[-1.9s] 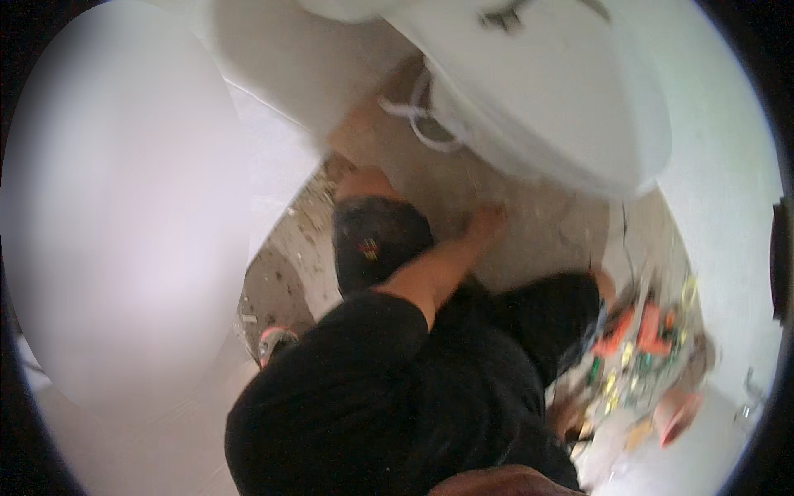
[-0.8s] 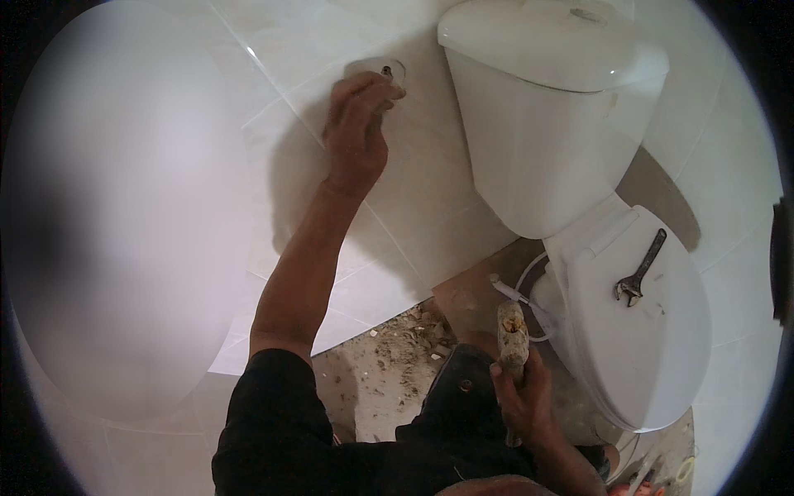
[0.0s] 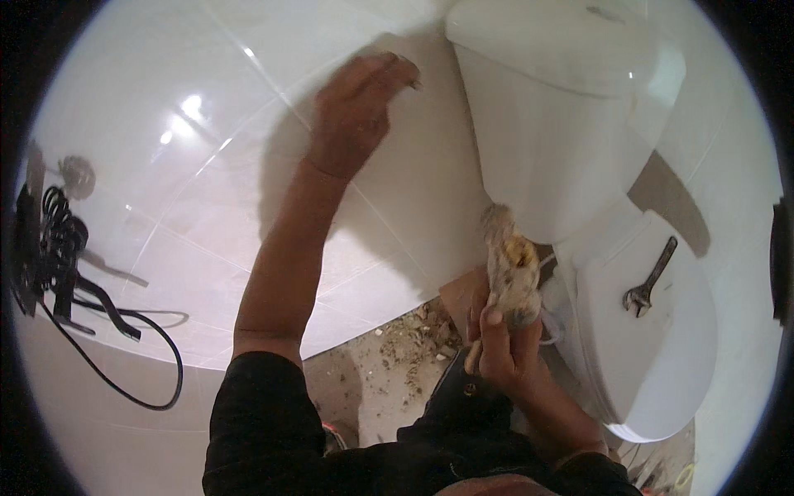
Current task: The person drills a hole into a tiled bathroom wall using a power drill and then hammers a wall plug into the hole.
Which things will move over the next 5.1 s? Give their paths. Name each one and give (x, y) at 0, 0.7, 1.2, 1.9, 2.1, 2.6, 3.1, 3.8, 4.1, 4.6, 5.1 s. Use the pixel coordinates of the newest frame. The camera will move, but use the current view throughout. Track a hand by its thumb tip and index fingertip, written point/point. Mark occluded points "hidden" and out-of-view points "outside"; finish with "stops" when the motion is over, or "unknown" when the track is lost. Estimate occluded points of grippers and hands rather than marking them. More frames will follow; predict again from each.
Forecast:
wooden-handled hammer: (504, 288) (521, 211) (496, 185) (544, 238) (489, 189) (474, 167) (519, 370) (556, 495) outside outside hidden
small metal nail: (413, 84) (438, 86) (434, 87) (425, 87) (430, 88) (423, 82) (421, 93) hidden hidden hidden hidden
left hand: (379, 84)/(406, 69) (406, 90)/(426, 70) (403, 89)/(423, 70) (403, 79)/(409, 72) (404, 81)/(411, 72) (402, 77)/(411, 63) (408, 91)/(419, 73) (512, 418)/(516, 418) (543, 413)/(545, 411) (551, 401)/(549, 393) (546, 430)/(546, 419)
right hand: (488, 304)/(482, 276) (473, 193)/(467, 192) (482, 198)/(478, 206) (525, 212)/(473, 209) (492, 195)/(472, 210) (476, 183)/(465, 195) (505, 375)/(501, 366) outside outside outside (587, 495)/outside

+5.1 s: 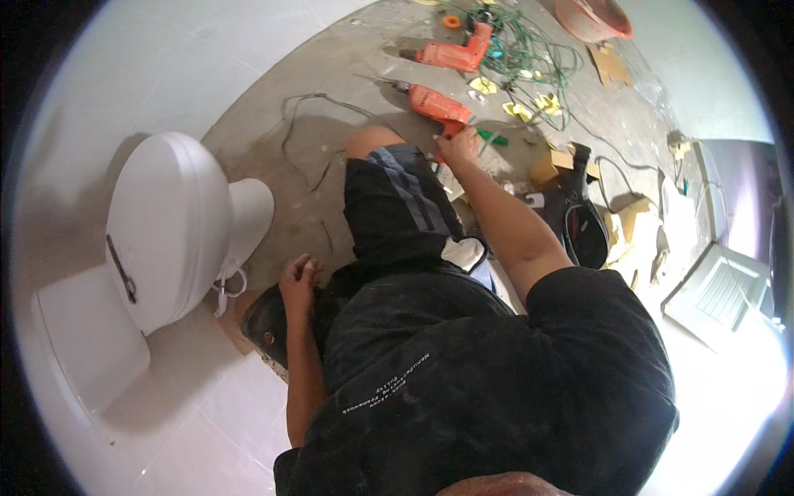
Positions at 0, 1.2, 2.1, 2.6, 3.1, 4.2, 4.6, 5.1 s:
orange corded drill with bit: (440, 109) (150, 386) (122, 415) (120, 411) (111, 406) (111, 401) (114, 404) (108, 400)
left hand: (309, 260)/(307, 255) (130, 417)/(135, 366) (112, 437)/(110, 418) (113, 437)/(107, 413) (108, 442)/(100, 416) (110, 442)/(100, 415) (112, 445)/(101, 419) (109, 448)/(94, 410)
right hand: (439, 139)/(467, 129) (207, 338)/(188, 326) (144, 405)/(131, 397) (146, 399)/(127, 385) (133, 384)/(120, 388) (130, 384)/(112, 372) (135, 383)/(113, 374) (125, 388)/(109, 386)

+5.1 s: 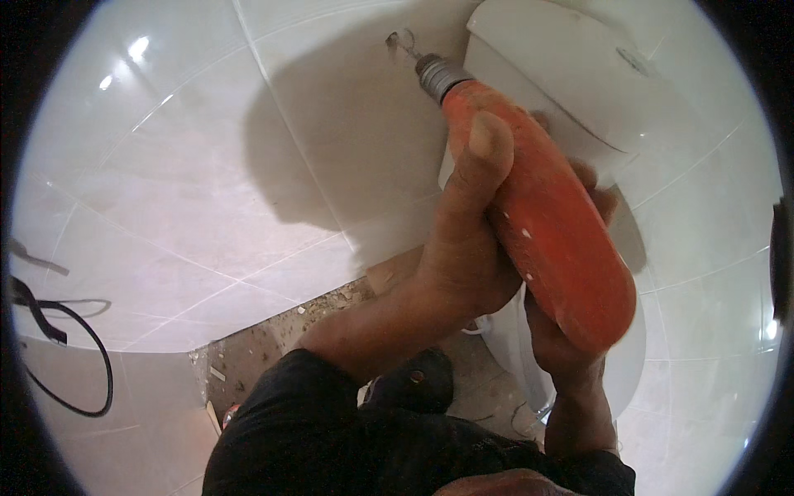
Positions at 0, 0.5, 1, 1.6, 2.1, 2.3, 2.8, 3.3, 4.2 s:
orange corded drill with bit: (540, 211) (521, 219) (531, 224) (536, 208) (539, 211) (530, 196) (540, 195) (533, 199) (519, 205)
left hand: (485, 117)/(555, 140) (479, 135)/(547, 177) (476, 136)/(546, 154) (476, 120)/(533, 139) (483, 135)/(536, 147) (468, 109)/(536, 131) (472, 105)/(543, 128) (454, 117)/(545, 142) (443, 117)/(534, 130)
right hand: (528, 280)/(552, 235) (513, 287)/(533, 246) (528, 289)/(546, 253) (508, 277)/(546, 236) (529, 285)/(547, 242) (510, 280)/(545, 227) (515, 281)/(550, 229) (525, 284)/(542, 250) (513, 284)/(551, 249)

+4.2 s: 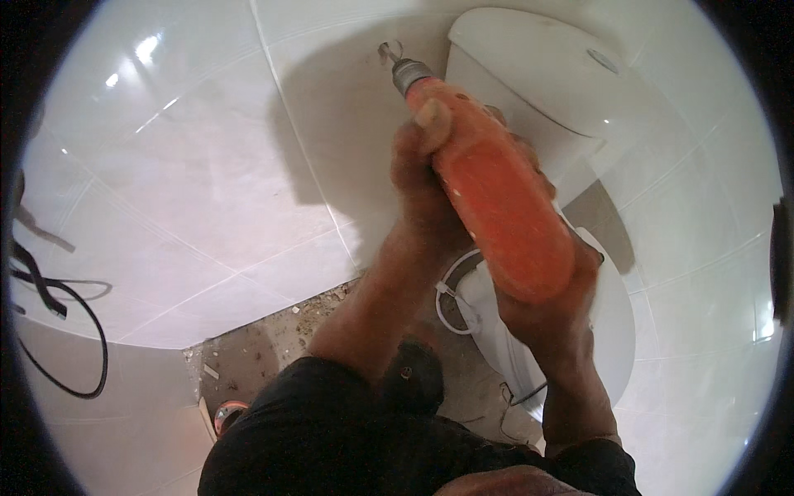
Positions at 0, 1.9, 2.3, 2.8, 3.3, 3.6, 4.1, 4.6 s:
orange corded drill with bit: (491, 186) (517, 187) (513, 174) (516, 174) (532, 182) (514, 182) (500, 158) (499, 165)
left hand: (420, 107)/(501, 119) (442, 104)/(501, 115) (438, 108)/(496, 112) (442, 88)/(495, 96) (459, 102)/(505, 103) (445, 97)/(486, 96) (438, 89)/(488, 93) (429, 85)/(480, 97)
right hand: (492, 264)/(527, 231) (517, 257)/(539, 214) (506, 254)/(537, 215) (520, 242)/(538, 214) (530, 254)/(541, 222) (521, 247)/(538, 223) (512, 230)/(528, 203) (519, 231)/(529, 202)

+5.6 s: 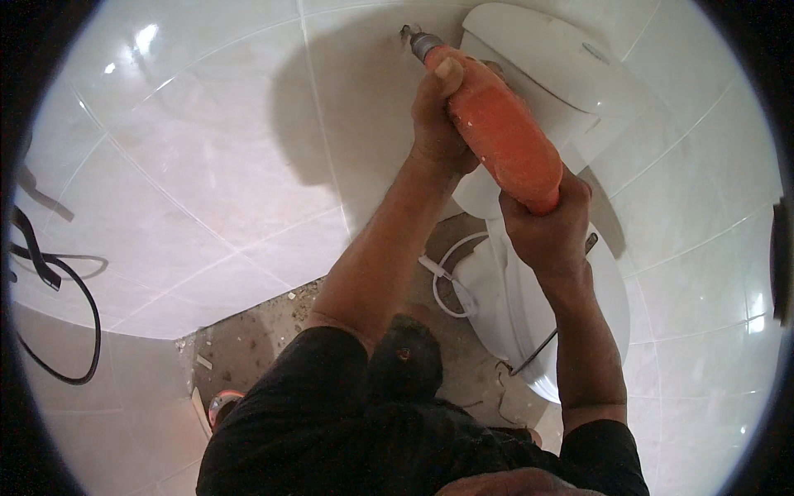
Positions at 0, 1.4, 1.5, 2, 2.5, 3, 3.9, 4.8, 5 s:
orange corded drill with bit: (494, 128) (523, 163) (542, 197) (506, 172) (491, 161) (492, 152) (516, 191) outside outside
left hand: (443, 65)/(485, 83) (482, 100)/(525, 106) (523, 138)/(551, 137) (483, 109)/(514, 118) (446, 86)/(500, 105) (450, 74)/(497, 95) (499, 130)/(538, 145) (441, 336)/(434, 333) (432, 329)/(421, 331)
right hand: (508, 184)/(515, 163) (529, 225)/(549, 202) (528, 252)/(555, 228) (498, 231)/(522, 208) (491, 225)/(514, 202) (499, 214)/(511, 186) (521, 253)/(542, 226) outside outside

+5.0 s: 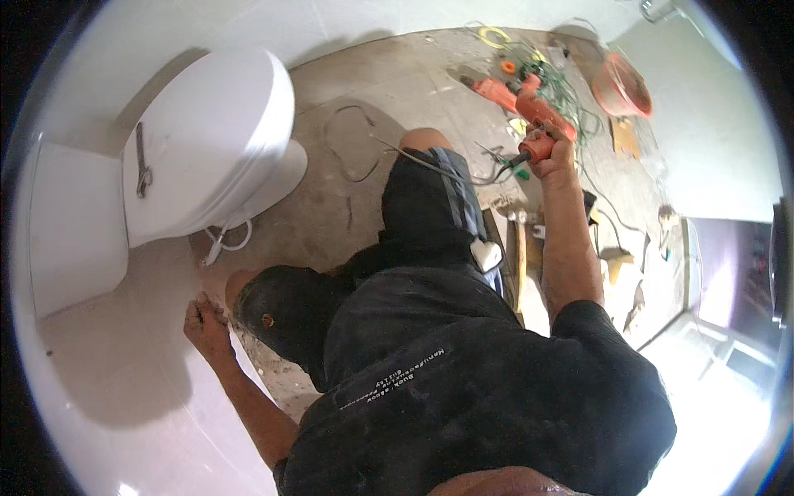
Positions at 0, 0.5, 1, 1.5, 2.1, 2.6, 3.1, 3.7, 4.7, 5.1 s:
orange corded drill with bit: (543, 119) (458, 71) (455, 80) (450, 77) (459, 78) (459, 78) (459, 78) (459, 78) (459, 78) hidden
white plastic wall plug: hidden hidden hidden hidden (185, 126) (172, 132) (164, 132) hidden (150, 280) (80, 325)
left hand: (206, 295)/(211, 303) (220, 264)/(211, 249) (186, 149)/(169, 145) (181, 134)/(170, 128) (178, 131)/(180, 120) (166, 137)/(174, 128) (162, 134)/(160, 130) (176, 137)/(177, 128) (84, 333)/(57, 334) (194, 319)/(189, 320)
right hand: (544, 120)/(539, 120) (457, 63)/(449, 69) (457, 86)/(453, 92) (466, 92)/(463, 75) (505, 228)/(509, 225) (476, 327)/(482, 325) (484, 199)/(493, 195) (434, 134)/(435, 136) (153, 272)/(145, 275) (84, 316)/(78, 317)

